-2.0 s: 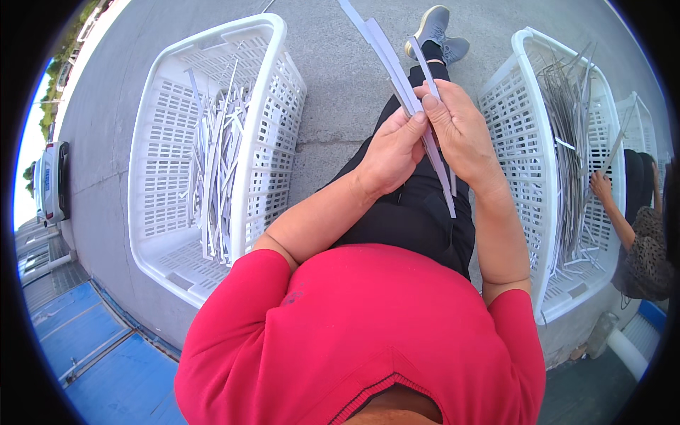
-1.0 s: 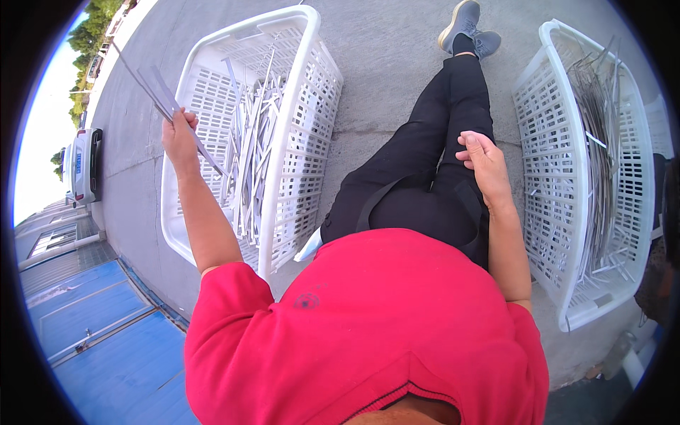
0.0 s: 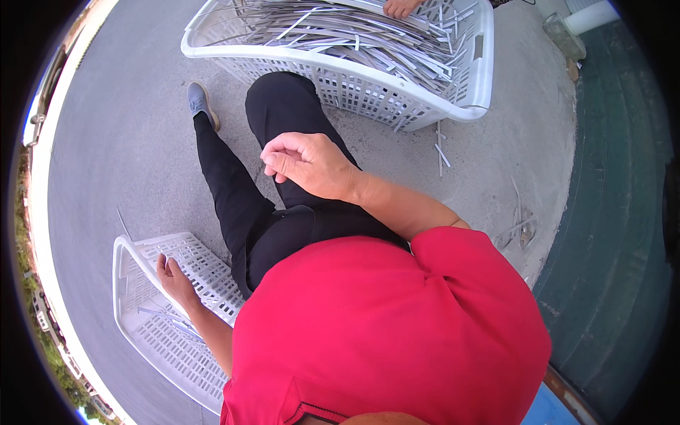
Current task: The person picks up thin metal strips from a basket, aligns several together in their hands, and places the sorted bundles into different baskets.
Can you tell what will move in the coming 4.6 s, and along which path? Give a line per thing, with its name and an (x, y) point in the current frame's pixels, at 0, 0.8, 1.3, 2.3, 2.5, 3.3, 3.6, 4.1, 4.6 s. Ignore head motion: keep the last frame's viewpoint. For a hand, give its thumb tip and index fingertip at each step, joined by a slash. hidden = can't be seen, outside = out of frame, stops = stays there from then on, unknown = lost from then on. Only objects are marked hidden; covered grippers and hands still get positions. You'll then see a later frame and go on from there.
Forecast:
bundle of thin metal strips: hidden hidden hidden (392, 58) (399, 64) (410, 67) (213, 65) (166, 110) (169, 103)
left hand: (170, 259)/(162, 254) (250, 90)/(253, 76) (286, 106)/(290, 91) (289, 95)/(293, 79) (285, 96)/(289, 80) (277, 120)/(278, 100) (198, 79)/(222, 60) (147, 106)/(161, 97) (151, 100)/(162, 93)
right hand: (269, 157)/(266, 160) (338, 96)/(338, 97) (405, 67)/(410, 66) (400, 64)/(402, 67) (420, 75)/(424, 77) (422, 159)/(419, 160) (300, 98)/(308, 99) (239, 100)/(253, 90) (252, 79)/(262, 74)

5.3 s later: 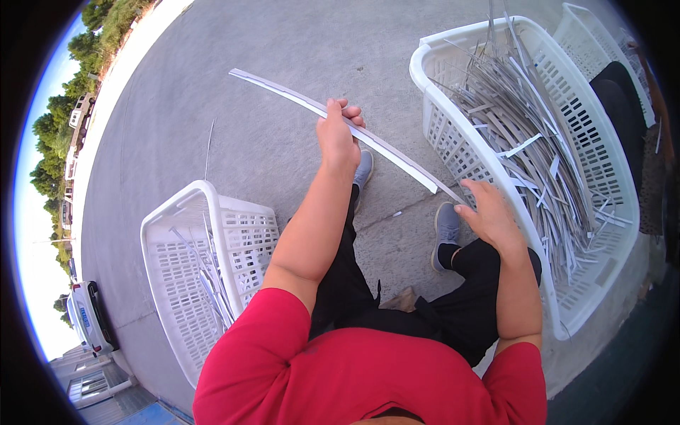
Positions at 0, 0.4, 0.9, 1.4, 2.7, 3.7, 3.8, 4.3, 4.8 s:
bundle of thin metal strips: (348, 125) (358, 120) (362, 96) (351, 95) (426, 199) (406, 157) (404, 156) (413, 151) (415, 150)
few narrow metal strips: hidden hidden hidden hidden hidden hidden hidden (508, 170) (533, 177)
left hand: (330, 101)/(344, 103) (343, 98)/(357, 99) (319, 86)/(342, 71) (358, 95)/(352, 77) (367, 114)/(383, 106) (397, 106)/(407, 115) (400, 104)/(407, 112) (416, 106)/(420, 111) (423, 112)/(426, 115)
right hand: (463, 205)/(467, 183) (430, 198)/(441, 169) (444, 179)/(438, 174) (433, 200)/(423, 207) (437, 216)/(421, 204) (496, 177)/(499, 169) (517, 175)/(519, 167) (508, 186)/(511, 171) (542, 167)/(543, 165)

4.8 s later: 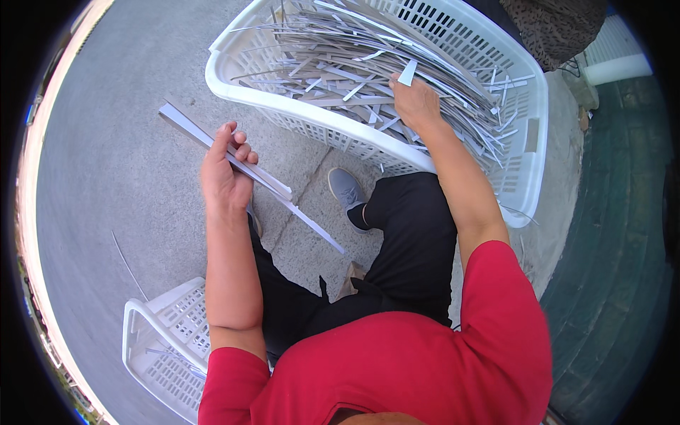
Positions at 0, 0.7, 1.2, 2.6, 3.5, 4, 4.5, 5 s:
bundle of thin metal strips: (242, 166) (224, 150) (228, 158) (145, 307) (199, 274) (209, 262) (213, 272) (159, 274)
few narrow metal strips: (391, 99) (268, 134) (266, 136) (287, 180) (216, 268) (215, 252) hidden hidden
left hand: (226, 127)/(234, 125) (221, 132)/(237, 112) (213, 137)/(226, 130) (129, 344)/(130, 333) (187, 265)/(205, 249) (211, 257)/(231, 246) (209, 262)/(219, 248) (130, 324)/(135, 313)
right hand: (394, 84)/(396, 81) (279, 144)/(287, 135) (277, 146)/(272, 130) (250, 192)/(243, 177) (189, 258)/(204, 251) (190, 248)/(205, 244) (196, 273)/(194, 252) (218, 248)/(226, 244)

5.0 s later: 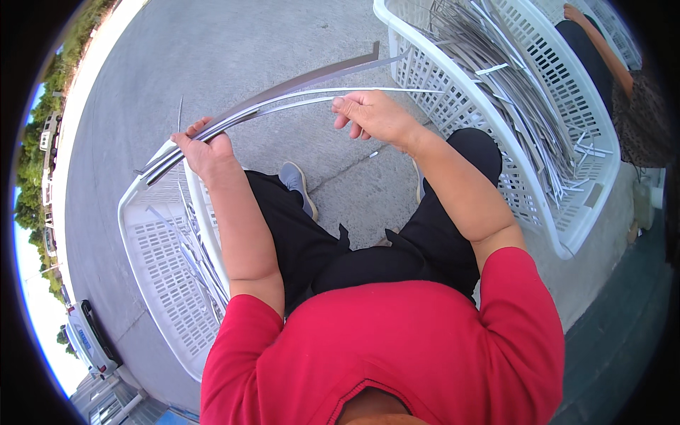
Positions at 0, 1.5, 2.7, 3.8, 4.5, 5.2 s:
bundle of thin metal strips: (239, 114) (285, 133) (122, 250) hidden hidden hidden
left hand: (172, 140)/(188, 131) (290, 111)/(291, 99) (149, 249)/(130, 255) (365, 92)/(365, 78) (443, 124)/(451, 109) (442, 133)/(452, 117)
right hand: (335, 102)/(335, 111) (307, 158)/(308, 163) (334, 191)/(331, 172) (515, 163)/(516, 155) (511, 133)/(523, 133) (521, 138)/(524, 142)

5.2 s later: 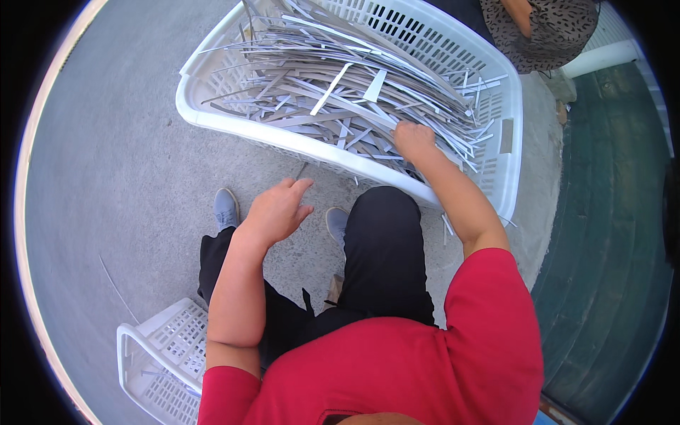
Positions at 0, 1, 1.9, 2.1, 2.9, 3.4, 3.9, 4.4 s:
bundle of wide metal strips: (372, 115) (531, 171) (241, 145) (185, 183) (178, 164) (185, 156) (193, 168) (169, 209)
left hand: (309, 210)/(310, 184) (307, 218)/(302, 185) (143, 191)/(146, 181) (150, 177)/(170, 159) (178, 165)/(202, 153) (195, 169)/(226, 157) (177, 175)/(211, 153) (128, 201)/(146, 191)
right hand: (399, 134)/(405, 134) (528, 246)/(507, 242) (251, 177)/(255, 188) (246, 193)/(254, 207) (245, 207)/(258, 192) (243, 202)/(257, 183) (246, 216)/(259, 203) (252, 220)/(249, 182)

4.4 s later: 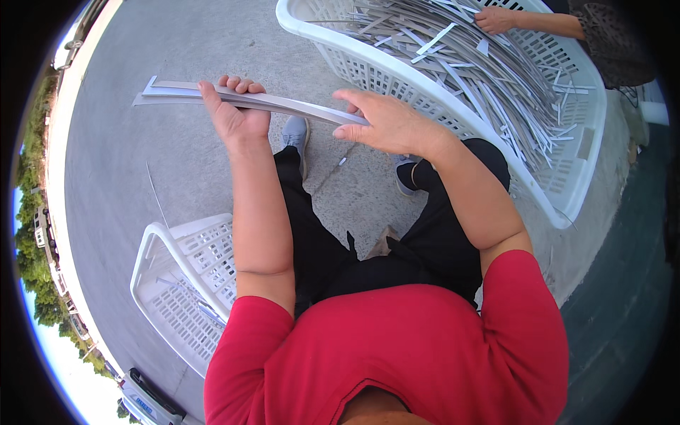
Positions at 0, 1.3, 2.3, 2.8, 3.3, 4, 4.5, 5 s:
bundle of wide metal strips: (250, 101) (308, 99) (318, 91) (320, 82) (297, 84) (302, 69) (301, 64) (285, 100)
wide white strip with hooked ends: hidden hidden (508, 116) (429, 42) (296, 77) hidden hidden hidden
long white metal strip: hidden hidden hidden hidden hidden (453, 28) (449, 49) (446, 61)
left hand: (202, 88)/(227, 82) (260, 56)/(274, 54) (298, 51)/(306, 55) (292, 48)/(310, 47) (275, 54)/(284, 54) (333, 53)/(330, 47) (318, 58)/(336, 55) (227, 70)/(244, 76)
right hand: (340, 129)/(343, 95) (451, 72)/(450, 69) (502, 118)/(504, 109) (435, 71)/(442, 38) (484, 22)/(484, 6) (386, 47)/(395, 43) (323, 73)/(331, 52) (440, 65)/(438, 59)

